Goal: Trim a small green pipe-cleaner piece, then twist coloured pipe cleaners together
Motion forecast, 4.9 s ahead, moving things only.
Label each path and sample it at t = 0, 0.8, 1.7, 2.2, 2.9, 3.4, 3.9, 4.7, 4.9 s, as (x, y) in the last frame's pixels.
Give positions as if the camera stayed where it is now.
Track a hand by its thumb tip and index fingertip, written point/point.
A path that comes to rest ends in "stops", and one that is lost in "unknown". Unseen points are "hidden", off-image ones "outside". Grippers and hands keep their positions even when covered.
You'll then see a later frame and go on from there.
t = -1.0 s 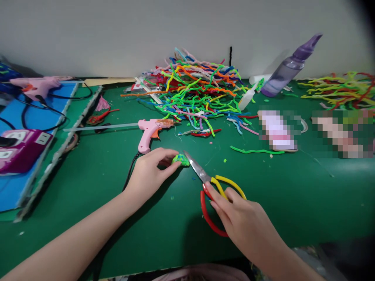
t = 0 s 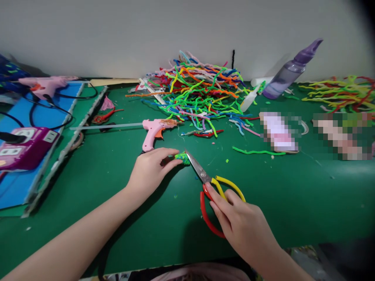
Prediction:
scissors with red and yellow handles: (208, 182) (204, 182) (216, 175) (210, 180) (203, 182) (214, 174) (212, 176) (205, 183) (203, 183)
left hand: (182, 161)/(180, 155) (183, 159)/(180, 156) (177, 156)/(178, 153) (182, 162)/(179, 157) (182, 161)/(176, 160) (177, 156)/(174, 154) (180, 161)/(174, 161) (182, 167)/(175, 165) (182, 167)/(176, 165)
right hand: (215, 204)/(206, 184) (212, 207)/(201, 185) (224, 202)/(215, 179) (215, 205)/(207, 182) (213, 207)/(200, 186) (222, 197)/(213, 176) (220, 202)/(211, 180) (210, 208)/(202, 188) (208, 210)/(199, 189)

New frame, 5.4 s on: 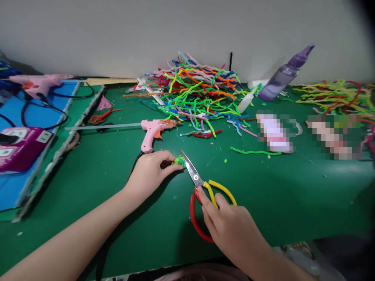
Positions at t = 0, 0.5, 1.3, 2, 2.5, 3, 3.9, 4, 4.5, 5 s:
scissors with red and yellow handles: (200, 183) (216, 177) (205, 184) (201, 188) (212, 169) (213, 153) stops
small green and blue pipe-cleaner piece: (180, 162) (176, 158) (181, 161) (181, 161) (174, 150) (176, 151) (183, 155) (185, 156) (185, 160) (184, 161)
left hand: (183, 167)/(174, 166) (176, 156)/(173, 155) (181, 164)/(178, 156) (184, 164)/(180, 162) (172, 149)/(168, 145) (172, 150)/(173, 144) (182, 163)/(178, 155) (182, 163)/(179, 156) (182, 162)/(184, 156) (181, 163)/(185, 161)
right hand: (208, 210)/(198, 188) (225, 202)/(216, 180) (210, 209)/(201, 188) (212, 217)/(198, 192) (219, 188)/(213, 170) (225, 166)/(221, 153) (194, 158)/(190, 153) (195, 161)/(191, 156) (194, 169)/(192, 165) (194, 171)/(192, 165)

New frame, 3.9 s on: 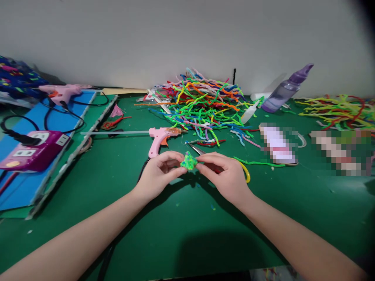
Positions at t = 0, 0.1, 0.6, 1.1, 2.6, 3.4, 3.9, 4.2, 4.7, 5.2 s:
scissors with red and yellow handles: (214, 160) (214, 160) (214, 160) (214, 160) (214, 160) (214, 164) (217, 163) (229, 150) (215, 162) (225, 156)
small green and blue pipe-cleaner piece: (189, 162) (190, 163) (190, 167) (190, 168) (190, 169) (182, 160) (182, 161) (176, 153) stops
left hand: (187, 170)/(183, 163) (187, 170)/(184, 163) (187, 169)/(189, 164) (186, 171)/(190, 168) (186, 176)/(186, 168) (181, 168)/(178, 161) (181, 168)/(175, 165) (176, 160)/(169, 157) (175, 159)/(169, 157) (178, 161)/(170, 159)
right hand: (199, 166)/(195, 161) (200, 169)/(196, 164) (198, 176)/(196, 173) (199, 179)/(197, 172) (199, 174)/(195, 167) (213, 162)/(209, 159) (230, 175)/(228, 167) (225, 168)/(231, 153) (217, 179)/(216, 162) (217, 182)/(223, 155)

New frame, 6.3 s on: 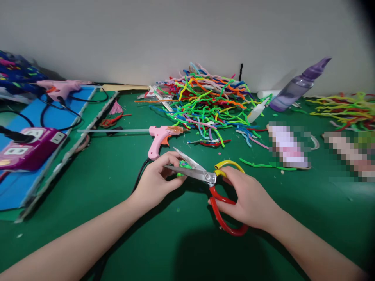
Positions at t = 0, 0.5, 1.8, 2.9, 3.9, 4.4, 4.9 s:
scissors with red and yellow handles: (213, 179) (216, 179) (216, 186) (225, 163) (216, 175) (217, 176) (228, 166)
right hand: (213, 198)/(216, 176) (216, 197)/(217, 182) (212, 197)/(226, 195) (221, 179)/(225, 165) (216, 199)/(218, 174) (215, 194)/(223, 183) (218, 186)/(225, 169)

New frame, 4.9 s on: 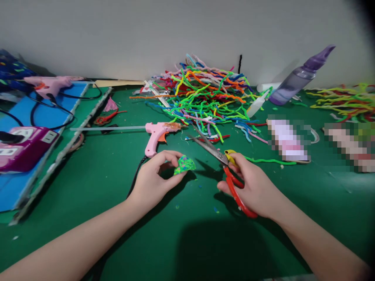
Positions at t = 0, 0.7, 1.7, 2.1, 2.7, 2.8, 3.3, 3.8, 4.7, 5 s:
scissors with red and yellow handles: (226, 162) (215, 172) (216, 174) (215, 173) (224, 165) (226, 159) (226, 153) (227, 156) (222, 157) (222, 157)
left hand: (183, 171)/(176, 169) (183, 172)/(179, 168) (182, 174)/(180, 171) (184, 174)/(182, 169) (184, 172)/(177, 171) (184, 173)/(177, 170) (185, 172)/(189, 162) (186, 172)/(187, 159) (187, 173)/(186, 164) (184, 172)/(187, 171)
right hand: (217, 183)/(224, 165) (215, 192)/(217, 172) (215, 196)/(219, 174) (213, 194)/(217, 173) (216, 183)/(226, 173) (219, 175)/(230, 166) (228, 166)/(234, 151) (228, 164)/(234, 156) (199, 176)/(193, 172) (200, 177)/(192, 171)

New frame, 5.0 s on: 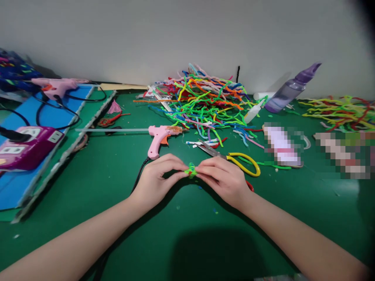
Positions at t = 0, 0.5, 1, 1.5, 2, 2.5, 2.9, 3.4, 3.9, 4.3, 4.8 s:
small green and blue pipe-cleaner piece: (191, 171) (194, 172) (195, 172) (194, 176) (194, 175) (194, 177) (192, 177) (193, 176) (194, 179) (191, 178) (191, 178)
left hand: (187, 173)/(190, 172) (189, 177)/(191, 169) (189, 178)/(189, 175) (187, 182)/(192, 178) (190, 183)/(192, 176) (189, 183)/(194, 179) (189, 183)/(193, 179) (189, 180)/(193, 174) (190, 182)/(194, 177) (190, 182)/(193, 174) (189, 182)/(191, 176)
right hand: (202, 177)/(194, 172) (205, 181)/(198, 175) (202, 181)/(203, 165) (201, 184)/(197, 177) (202, 186)/(201, 184) (199, 188)/(200, 187) (200, 186)/(193, 179) (201, 182)/(197, 179) (199, 186)/(195, 182) (197, 186)/(193, 178) (198, 186)/(192, 178)

